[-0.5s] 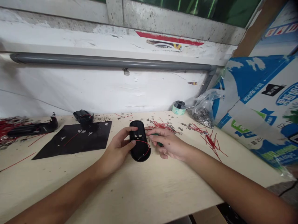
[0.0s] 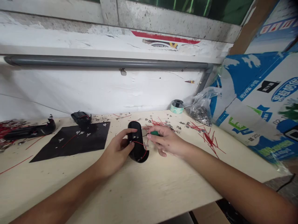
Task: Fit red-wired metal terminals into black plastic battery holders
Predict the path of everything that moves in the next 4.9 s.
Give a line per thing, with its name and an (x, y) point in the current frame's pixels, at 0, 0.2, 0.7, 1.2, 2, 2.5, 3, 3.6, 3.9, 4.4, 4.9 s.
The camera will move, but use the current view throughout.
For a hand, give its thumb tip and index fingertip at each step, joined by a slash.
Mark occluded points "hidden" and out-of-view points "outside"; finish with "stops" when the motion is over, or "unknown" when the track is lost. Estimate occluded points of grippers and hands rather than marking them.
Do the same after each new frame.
black plastic battery holder: (138, 142) (138, 144) (141, 158) (137, 158) (136, 163) (135, 165) (134, 164) stops
small green-handled tool: (155, 133) (154, 133) (151, 139) (150, 135) (146, 143) (147, 148) (147, 147) (150, 141) (156, 138) (155, 143) (158, 141)
metal terminal with red wire: (142, 143) (142, 146) (146, 157) (139, 159) (140, 161) (139, 164) (138, 163) (137, 161) (137, 160) (133, 161) (127, 162)
left hand: (137, 141)/(137, 130) (136, 143)/(138, 133) (142, 144)/(143, 144) (142, 145)/(142, 149) (143, 148)/(143, 153) (144, 150)/(144, 156) (143, 149)/(143, 157) (143, 145)/(140, 152) (142, 143)/(139, 149) (141, 144)/(139, 147) (141, 146)/(140, 147)
right hand: (146, 137)/(148, 136) (146, 136)/(147, 135) (140, 142)/(141, 140) (146, 135)/(147, 136) (141, 142)/(144, 148) (140, 148)/(145, 154) (140, 146)/(145, 153) (144, 138)/(143, 134) (152, 142)/(145, 136) (147, 169)/(141, 143) (148, 163)/(146, 144)

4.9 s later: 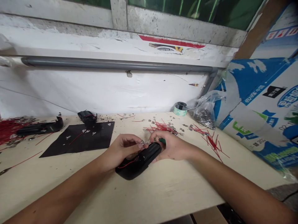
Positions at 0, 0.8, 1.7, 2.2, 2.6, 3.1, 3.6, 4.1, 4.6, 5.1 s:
black plastic battery holder: (139, 161) (146, 148) (152, 137) (153, 156) (150, 150) (148, 147) (150, 149) (151, 152) (149, 150) (149, 149)
small green-handled tool: (162, 142) (167, 135) (165, 139) (165, 149) (162, 147) (161, 146) (162, 148) (164, 149) (161, 148) (161, 147)
metal terminal with red wire: (133, 161) hidden (149, 147) (148, 164) (143, 160) (140, 154) (145, 158) (145, 162) (142, 159) (142, 159)
left hand: (147, 146)/(144, 147) (146, 153)/(147, 132) (140, 136)/(145, 127) (138, 144)/(150, 141) (139, 141)/(144, 140) (139, 140)/(146, 142) (142, 142)/(147, 144) (143, 142)/(145, 145) (141, 142)/(143, 145) (139, 144)/(145, 145)
right hand: (152, 163)/(150, 145) (154, 142)/(151, 133) (159, 130)/(151, 131) (152, 140)/(145, 142) (154, 138)/(147, 138) (154, 137)/(150, 138) (154, 138)/(150, 140) (153, 137)/(149, 143) stops

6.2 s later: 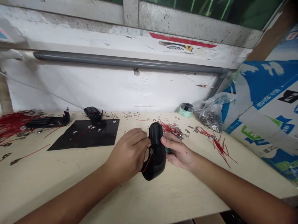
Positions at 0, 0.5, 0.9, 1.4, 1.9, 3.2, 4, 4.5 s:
black plastic battery holder: (155, 151) (154, 152) (156, 149) (156, 146) (151, 144) (154, 146) (154, 150) (154, 151)
small green-handled tool: (168, 150) (166, 151) (167, 148) (170, 142) (172, 136) (160, 143) (159, 147) (158, 148)
metal terminal with red wire: (148, 162) (149, 161) (149, 160) (160, 156) (153, 153) (160, 159) (161, 162) (159, 162)
left hand: (146, 144)/(153, 146) (149, 147)/(151, 150) (150, 143)/(154, 141) (155, 141)/(157, 138) (151, 140)/(154, 138) (154, 141)/(155, 134) (153, 142)/(154, 140) (154, 142)/(154, 141)
right hand: (161, 139)/(160, 145) (156, 140)/(156, 144) (159, 135)/(157, 140) (158, 132)/(154, 135) (167, 130)/(167, 123) (156, 138)/(158, 137) (154, 140)/(161, 145) (153, 141)/(161, 144)

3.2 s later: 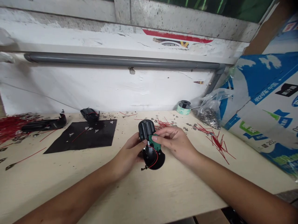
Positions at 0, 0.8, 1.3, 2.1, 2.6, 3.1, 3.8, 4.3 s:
black plastic battery holder: (150, 145) (152, 150) (151, 150) (150, 140) (157, 129) (155, 133) (151, 144) (151, 147)
metal terminal with red wire: (156, 159) (158, 161) (156, 161) (152, 148) (143, 129) (144, 139) hidden hidden
left hand: (150, 140)/(152, 133) (150, 141)/(151, 139) (151, 142)/(151, 140) (142, 131)/(145, 132) (137, 129)/(137, 135) (137, 132)/(140, 130) (147, 143)/(151, 141) (146, 146)/(148, 146)
right hand: (152, 138)/(155, 137) (150, 140)/(158, 144) (150, 141)/(158, 144) (154, 131)/(155, 140) (162, 122)/(163, 133) (160, 125)/(163, 137) (154, 133)/(159, 145) (152, 134)/(156, 143)

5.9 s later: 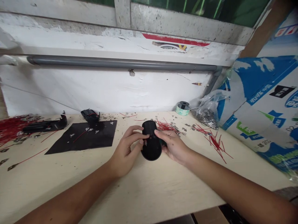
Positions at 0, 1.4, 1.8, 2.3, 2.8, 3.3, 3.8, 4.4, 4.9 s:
black plastic battery holder: (151, 141) (138, 134) (135, 135) (140, 141) stops
small green-handled tool: hidden (171, 129) (161, 134) (159, 133) (163, 131) (164, 135) (172, 129) (166, 140) (163, 129)
metal terminal with red wire: hidden hidden (151, 141) (152, 142) (154, 140) (155, 139) (157, 138) (150, 139) (151, 139)
left hand: (142, 139)/(149, 138) (139, 130)/(138, 132) (135, 130)/(133, 126) (138, 136)/(135, 129) (134, 134)/(132, 125) (132, 133)/(132, 127) (132, 132)/(134, 129) (147, 141)/(150, 141) (145, 140)/(147, 144)
right hand: (154, 131)/(153, 139) (163, 127)/(161, 128) (156, 140)/(149, 136) (156, 139)/(153, 142) (157, 139)/(158, 138) (160, 136)/(160, 138) (163, 127)/(164, 129) (158, 141)/(150, 141) (160, 130)/(161, 125)

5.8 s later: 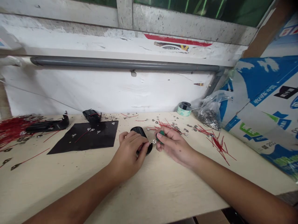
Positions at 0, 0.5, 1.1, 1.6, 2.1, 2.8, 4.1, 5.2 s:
black plastic battery holder: (141, 139) (141, 139) (141, 139) (143, 138) (141, 138) (141, 137) (141, 141) (158, 156)
small green-handled tool: (161, 134) (160, 135) (159, 135) (157, 142) (159, 141) (160, 138) (163, 135) hidden
metal terminal with red wire: (153, 142) (153, 142) (153, 142) (151, 144) (153, 144) (154, 145) (136, 132) (148, 144)
left hand: (147, 143)/(149, 148) (147, 144)/(149, 149) (148, 144)/(149, 150) (147, 144)/(149, 150) (147, 144)/(149, 149) (148, 145)/(151, 149) (138, 130)/(136, 132) (153, 145)/(154, 148)
right hand: (158, 135)/(157, 135) (155, 135)/(156, 137) (155, 135)/(159, 139) (152, 138)/(158, 147) (153, 138)/(158, 148) (154, 138)/(162, 147) (155, 131)/(153, 135) (155, 133)/(154, 138)

